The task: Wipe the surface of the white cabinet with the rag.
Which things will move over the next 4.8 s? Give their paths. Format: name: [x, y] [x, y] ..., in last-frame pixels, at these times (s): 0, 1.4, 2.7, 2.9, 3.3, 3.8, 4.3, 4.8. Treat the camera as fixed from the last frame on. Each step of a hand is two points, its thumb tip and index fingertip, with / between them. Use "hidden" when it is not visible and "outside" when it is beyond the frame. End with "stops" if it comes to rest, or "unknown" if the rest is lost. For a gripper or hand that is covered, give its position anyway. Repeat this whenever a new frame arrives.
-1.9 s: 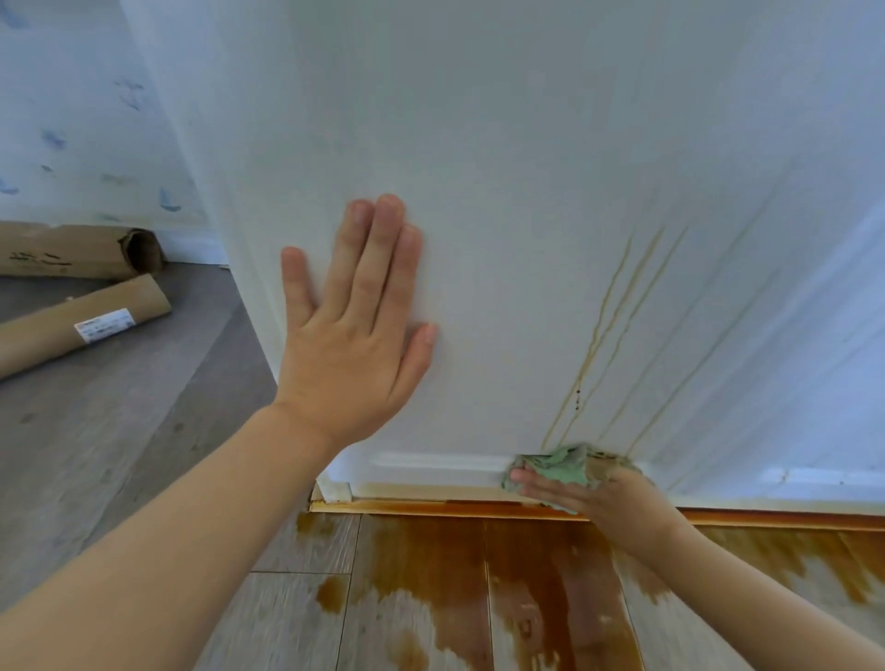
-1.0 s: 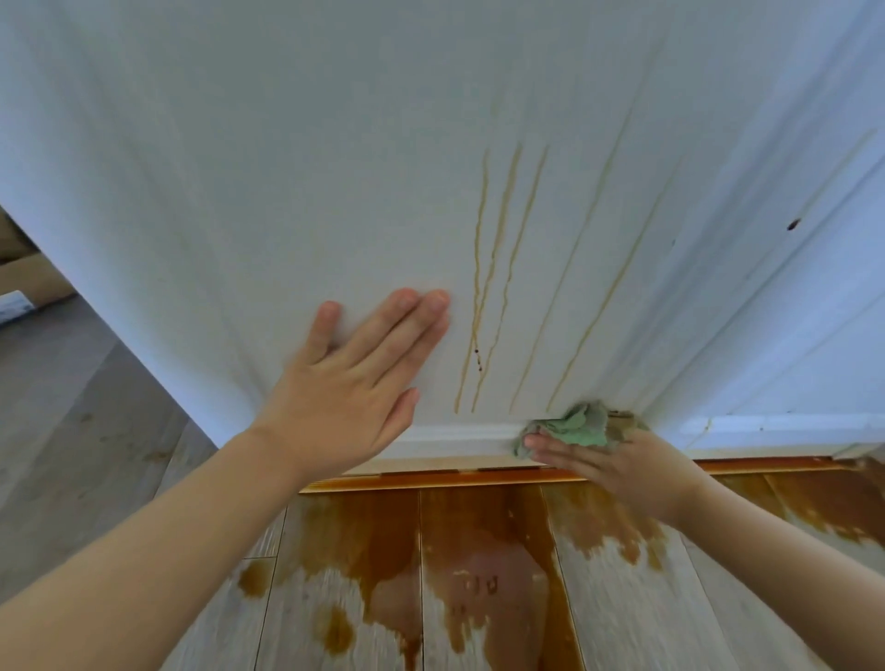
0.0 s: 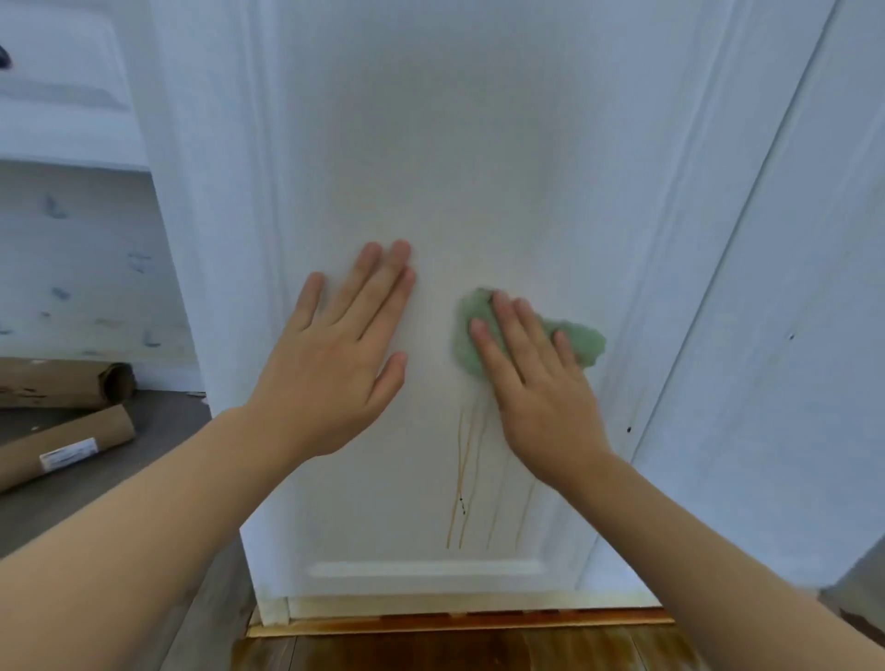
green cleaning rag: [523, 336] [476, 519] [538, 509] [571, 406] [570, 453] [571, 457] [529, 564] [552, 487]
left hand: [400, 344]/[402, 263] [405, 475]/[402, 416] [474, 461]/[504, 407] [473, 459]/[503, 408] [472, 465]/[503, 409] [464, 474]/[503, 413] stops
right hand: [517, 374]/[487, 308] [474, 545]/[427, 525] [560, 517]/[513, 489] [592, 420]/[572, 385] [570, 457]/[582, 439] [576, 466]/[582, 440] [534, 575]/[541, 542] [549, 495]/[557, 466]

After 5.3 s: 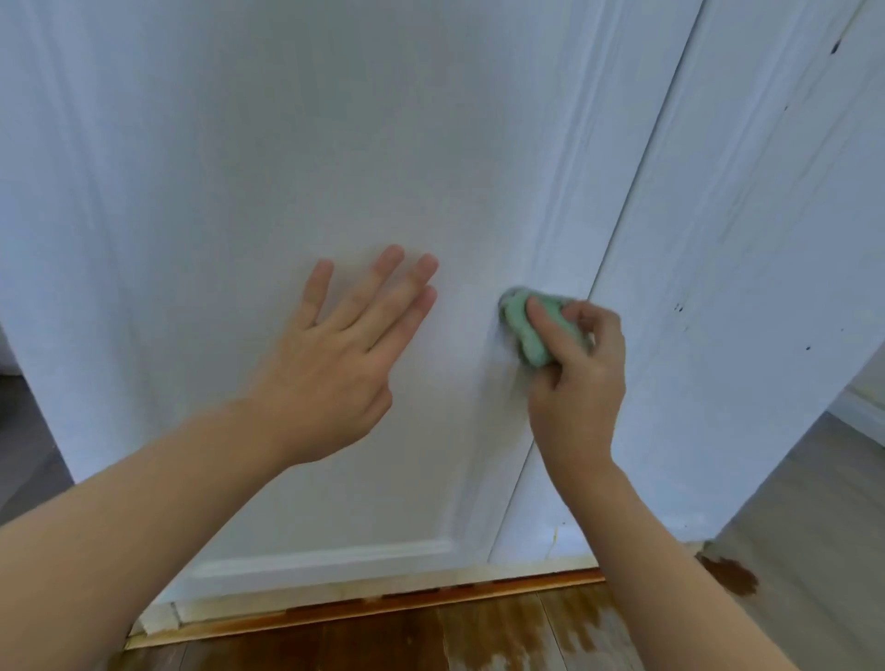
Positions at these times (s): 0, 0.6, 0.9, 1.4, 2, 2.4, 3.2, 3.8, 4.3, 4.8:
green cleaning rag: [536, 327] [557, 283] [512, 457] [484, 552] [542, 277] [415, 244] [297, 105] outside outside outside
left hand: [374, 364]/[418, 281] [399, 364]/[446, 286] [405, 453]/[461, 393] [403, 467]/[455, 420] [368, 392]/[419, 324] [192, 184]/[224, 58] outside outside unknown
right hand: [547, 353]/[531, 299] [581, 308]/[564, 254] [526, 481]/[519, 450] [499, 566]/[493, 527] [550, 300]/[557, 257] [411, 283]/[376, 197] [295, 160]/[250, 44] outside outside outside

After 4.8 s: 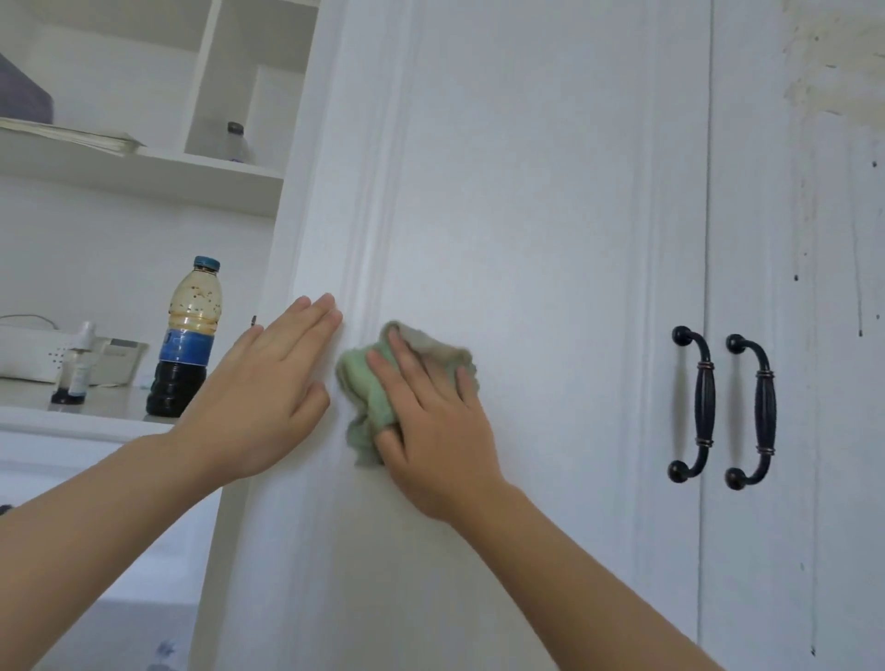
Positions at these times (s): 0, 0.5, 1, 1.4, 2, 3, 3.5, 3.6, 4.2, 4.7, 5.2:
green cleaning rag: [398, 387] [436, 452] [368, 373] [328, 518] outside [469, 286] [632, 182] [601, 208] [433, 152] [498, 86] [557, 105]
left hand: [319, 379]/[336, 309] [323, 422]/[350, 347] [223, 456]/[259, 384] [215, 553]/[250, 465] [201, 659]/[227, 556] [424, 300]/[427, 245] [521, 216]/[525, 181] [523, 220]/[525, 184] [403, 132]/[395, 101] [394, 139]/[389, 92] [404, 137]/[394, 93]
right hand: [384, 418]/[374, 353] [408, 516]/[404, 432] [337, 405]/[350, 338] [314, 562]/[314, 474] outside [461, 302]/[478, 241] [621, 202]/[651, 148] [588, 228]/[610, 170] [421, 170]/[425, 121] [482, 99]/[518, 48] [551, 113]/[576, 59]

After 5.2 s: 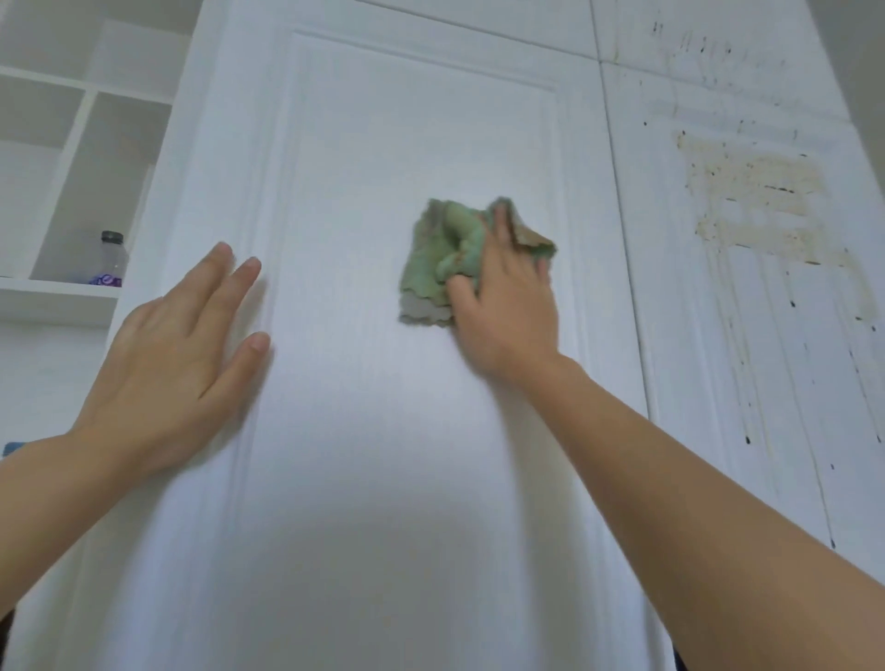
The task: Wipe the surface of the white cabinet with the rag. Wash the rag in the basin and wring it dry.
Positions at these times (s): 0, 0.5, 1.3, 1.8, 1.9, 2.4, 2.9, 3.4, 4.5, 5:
green cleaning rag: [463, 256] [523, 440] [387, 266] hidden hidden hidden hidden hidden hidden hidden
left hand: [261, 329]/[254, 260] [419, 469]/[422, 397] [346, 298]/[334, 252] unknown
right hand: [456, 269]/[479, 204] [524, 470]/[541, 389] [398, 264]/[384, 265] unknown

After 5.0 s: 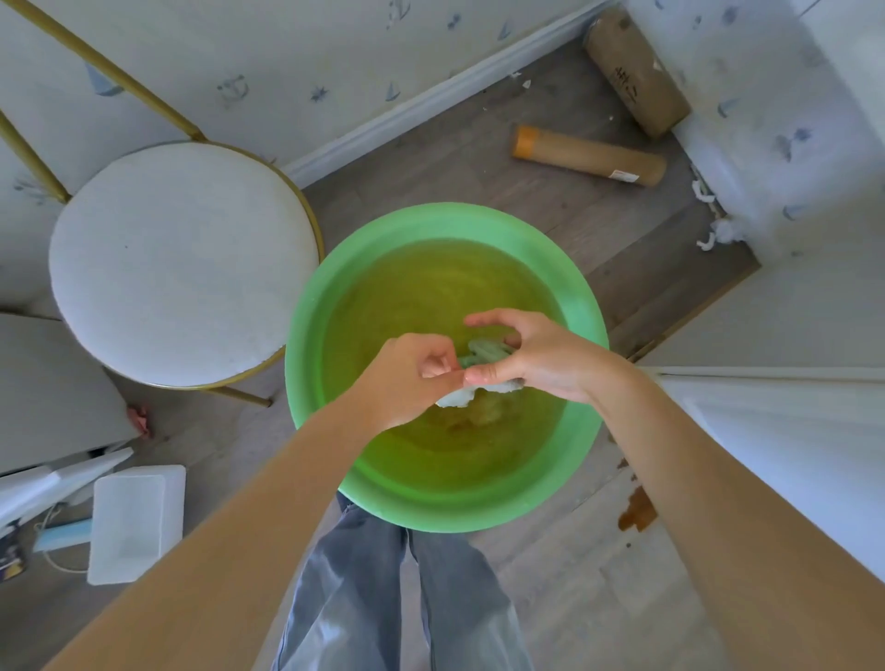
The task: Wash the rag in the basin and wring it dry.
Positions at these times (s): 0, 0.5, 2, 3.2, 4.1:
green cleaning rag: [477, 371] [470, 359] [460, 367] [458, 364] [436, 370]
left hand: [469, 374]/[453, 383] [422, 300]/[414, 319] [497, 400]/[506, 412] [467, 347]/[505, 371] [462, 430]/[462, 419]
right hand: [460, 387]/[455, 324] [559, 361]/[593, 359] [489, 368]/[487, 380] [440, 306]/[429, 322] [433, 311]/[446, 351]

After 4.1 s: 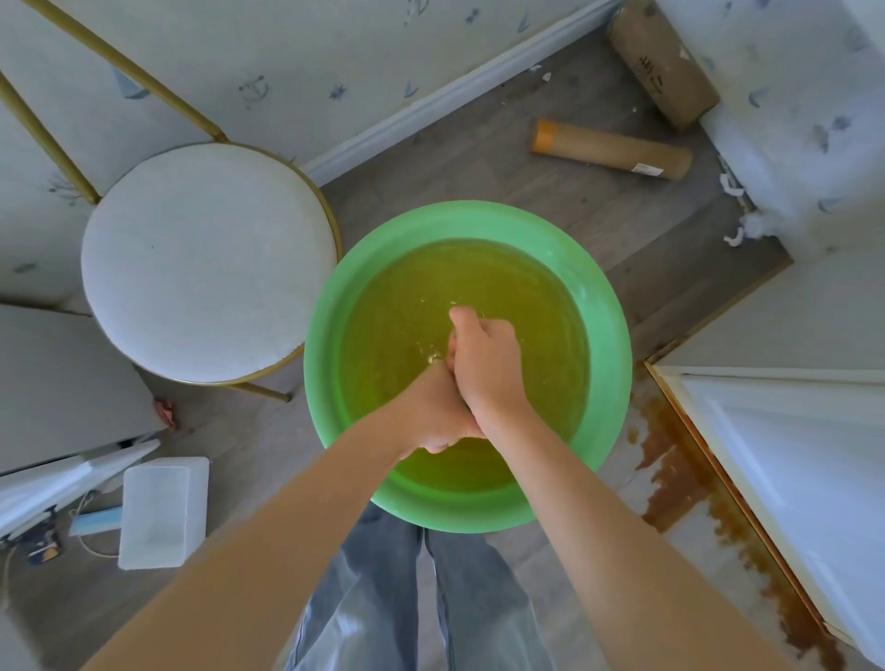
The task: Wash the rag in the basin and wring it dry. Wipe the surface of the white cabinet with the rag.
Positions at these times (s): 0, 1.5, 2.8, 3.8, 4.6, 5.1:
green cleaning rag: [454, 371] [505, 366] hidden hidden hidden hidden
left hand: [479, 431]/[478, 421] [520, 331]/[506, 373] unknown
right hand: [450, 311]/[463, 352] [520, 308]/[507, 354] unknown

